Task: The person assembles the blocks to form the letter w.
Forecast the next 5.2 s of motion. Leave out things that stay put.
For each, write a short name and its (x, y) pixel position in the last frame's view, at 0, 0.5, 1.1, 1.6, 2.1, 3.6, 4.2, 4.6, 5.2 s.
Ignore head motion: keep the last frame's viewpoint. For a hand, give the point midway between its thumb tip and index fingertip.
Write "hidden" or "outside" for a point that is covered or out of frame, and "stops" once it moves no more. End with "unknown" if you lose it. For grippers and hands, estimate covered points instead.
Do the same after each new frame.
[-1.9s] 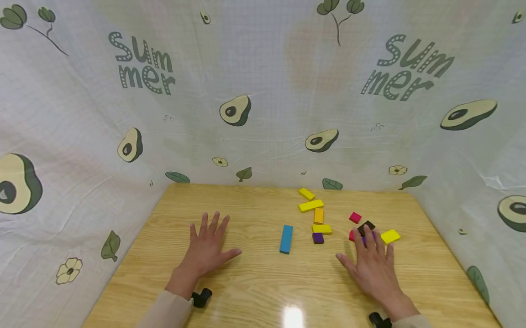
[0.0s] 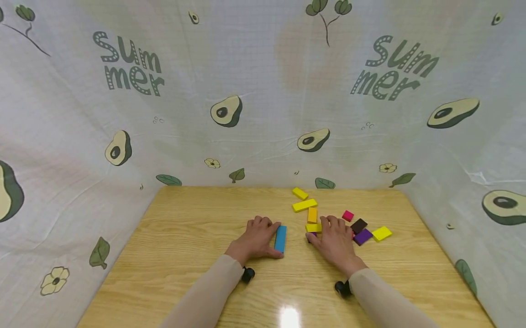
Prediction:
long blue block: (280, 239) (276, 242) (255, 241) (248, 245) stops
yellow rectangular block: (315, 228) (314, 227) (307, 228) (307, 228) (306, 228) (292, 225) (277, 218) (263, 216) (246, 216)
left hand: (284, 242) (279, 246) (256, 246) (249, 250) stops
right hand: (318, 229) (318, 233) (313, 230) (312, 233) (311, 233) (296, 229) (280, 221) (267, 219) (249, 217)

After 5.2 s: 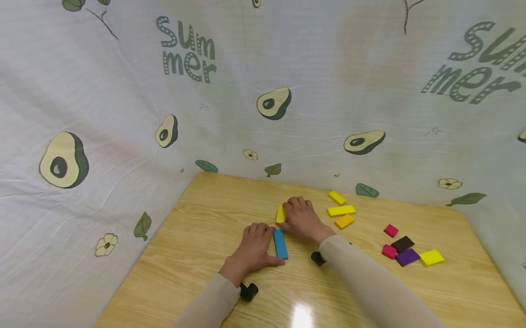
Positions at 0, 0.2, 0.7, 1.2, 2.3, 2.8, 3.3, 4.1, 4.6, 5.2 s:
right hand: (284, 216) (282, 217) (279, 220) (280, 221) (281, 222) (281, 222) (281, 222) (288, 220) (323, 226) (356, 246)

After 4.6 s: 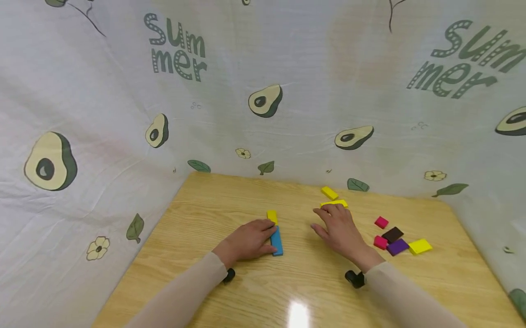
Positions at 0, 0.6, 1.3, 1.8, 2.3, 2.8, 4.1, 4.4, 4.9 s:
small purple square block: hidden (341, 241) (342, 241) (342, 242) (332, 241) (309, 248) (289, 258) stops
right hand: (316, 221) (348, 239) (348, 244) (348, 245) (338, 246) (315, 252) (294, 263) stops

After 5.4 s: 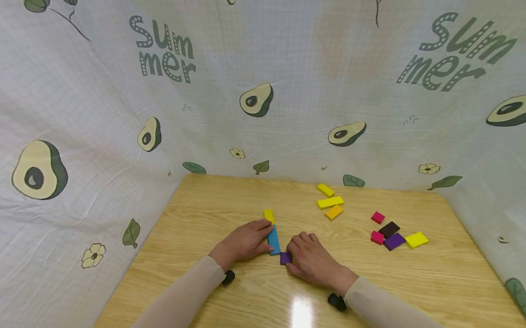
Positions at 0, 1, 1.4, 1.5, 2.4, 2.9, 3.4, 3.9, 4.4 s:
orange rectangular block: (334, 212) (334, 212) (334, 212) (334, 212) (334, 211) (333, 211) (334, 212) (333, 213) (321, 223)
right hand: (290, 262) (310, 236) (324, 224) (330, 221) (340, 214) (339, 215) (342, 217) (341, 217) (328, 228)

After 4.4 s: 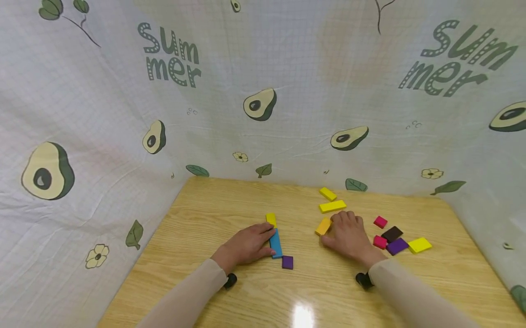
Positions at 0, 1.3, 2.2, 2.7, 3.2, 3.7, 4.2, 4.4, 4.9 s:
orange rectangular block: (324, 226) (300, 249) stops
right hand: (331, 232) (306, 255) (305, 255) (305, 255) (305, 253) (322, 244) (360, 240) (376, 243) (405, 249)

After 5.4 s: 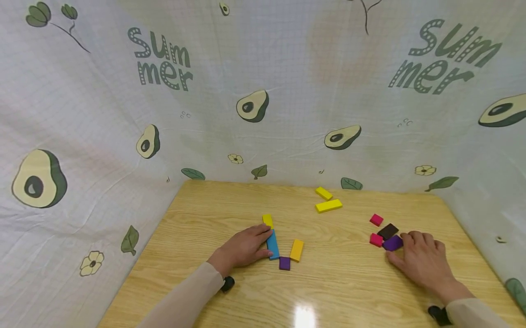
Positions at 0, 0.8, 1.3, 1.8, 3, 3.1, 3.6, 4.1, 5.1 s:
purple rectangular block: (393, 243) (392, 243) (391, 237) (358, 229) (305, 225) (305, 225) (303, 226) (301, 227) (300, 229)
right hand: (401, 248) (401, 248) (400, 242) (368, 235) (311, 230) (311, 230) (310, 230) stops

